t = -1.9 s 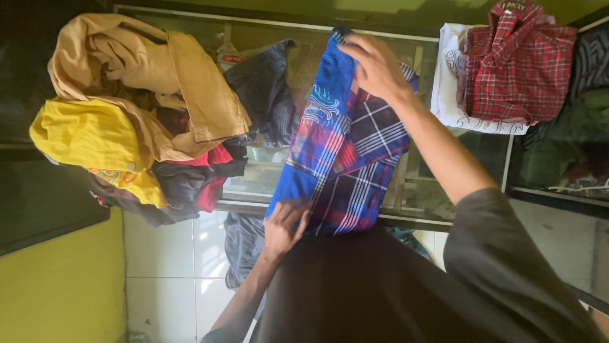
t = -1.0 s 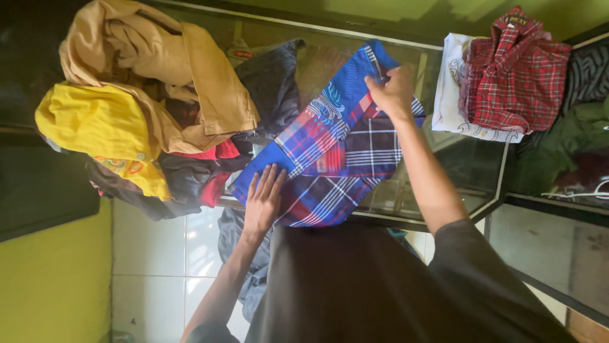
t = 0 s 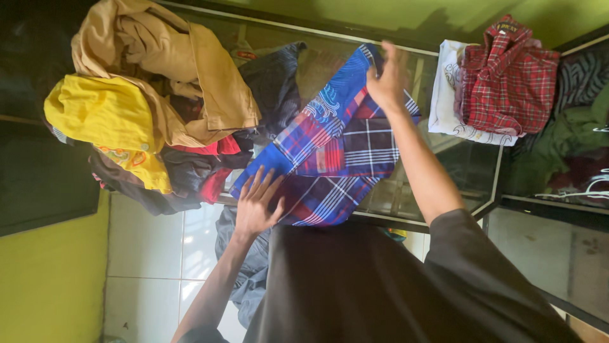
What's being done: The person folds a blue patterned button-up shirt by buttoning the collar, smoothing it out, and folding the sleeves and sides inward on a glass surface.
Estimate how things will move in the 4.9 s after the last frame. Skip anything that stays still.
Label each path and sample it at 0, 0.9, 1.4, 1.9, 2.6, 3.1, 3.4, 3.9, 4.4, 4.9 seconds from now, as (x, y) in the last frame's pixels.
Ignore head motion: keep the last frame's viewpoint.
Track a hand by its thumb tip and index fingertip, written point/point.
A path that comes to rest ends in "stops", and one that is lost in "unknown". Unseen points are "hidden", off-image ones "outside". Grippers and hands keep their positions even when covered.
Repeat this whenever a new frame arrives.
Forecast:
blue plaid button-up shirt: (328, 145) (331, 156) (323, 146) (328, 147) (329, 149) (328, 154) (328, 152) (326, 153) (328, 159) (325, 163)
left hand: (282, 199)/(278, 177) (310, 203)/(306, 176) (301, 227)/(316, 205) (254, 213)/(254, 200) (258, 192)/(254, 173) (312, 185)/(308, 164) (297, 185)/(291, 177) (291, 185)/(284, 180) (306, 185)/(308, 165) (274, 198)/(247, 177)
right hand: (374, 67)/(384, 43) (380, 118)/(385, 91) (412, 163)/(403, 153) (402, 136)/(408, 129) (401, 133)/(406, 123) (360, 147)/(355, 126) (375, 145)/(383, 132) (383, 131)/(390, 125) (359, 143)/(354, 127) (367, 142)/(372, 115)

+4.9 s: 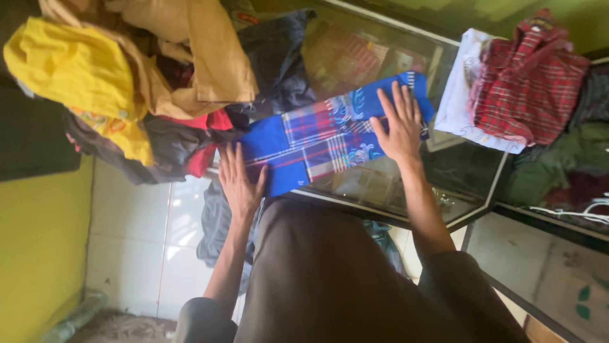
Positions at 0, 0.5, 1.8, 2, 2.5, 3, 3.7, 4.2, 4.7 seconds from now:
blue plaid button-up shirt: (325, 135) (323, 139) (356, 130) (354, 128) (350, 123) (357, 122) (350, 125) (319, 132) (308, 135)
left hand: (268, 166)/(242, 141) (257, 162)/(221, 150) (317, 152)/(312, 116) (343, 147)/(331, 113) (337, 137)/(321, 113) (313, 141)/(310, 112) (318, 145)/(314, 119) (314, 155)/(309, 128) (253, 128)/(242, 111)
right hand: (372, 119)/(381, 90) (368, 126)/(376, 102) (310, 155)/(308, 128) (321, 143)/(325, 120) (363, 141)/(358, 129) (321, 151)/(326, 125) (405, 122)/(411, 122) (313, 173)/(310, 167) (292, 173)/(288, 142)

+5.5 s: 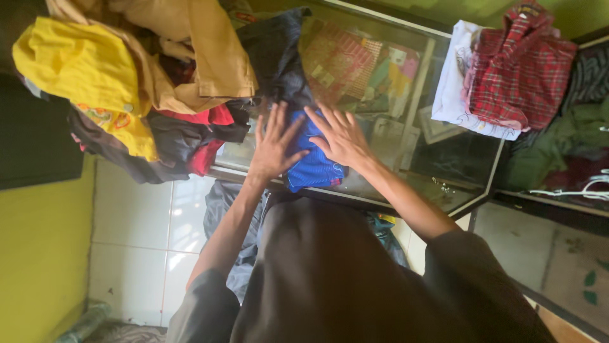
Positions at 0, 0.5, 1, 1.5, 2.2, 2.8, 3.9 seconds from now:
blue plaid button-up shirt: (312, 152) (330, 139) (336, 137) (339, 135) (335, 128) (382, 121) (557, 29)
left hand: (308, 152)/(304, 117) (315, 160)/(290, 143) (317, 165)/(300, 169) (318, 144)/(329, 124) (328, 138)/(288, 117) (361, 128)/(345, 102) (516, 49)/(529, 12)
right hand: (310, 140)/(307, 107) (348, 144)/(373, 134) (360, 140)/(371, 142) (352, 140)/(362, 115) (350, 133)/(387, 119) (403, 127)/(422, 117) (524, 56)/(561, 33)

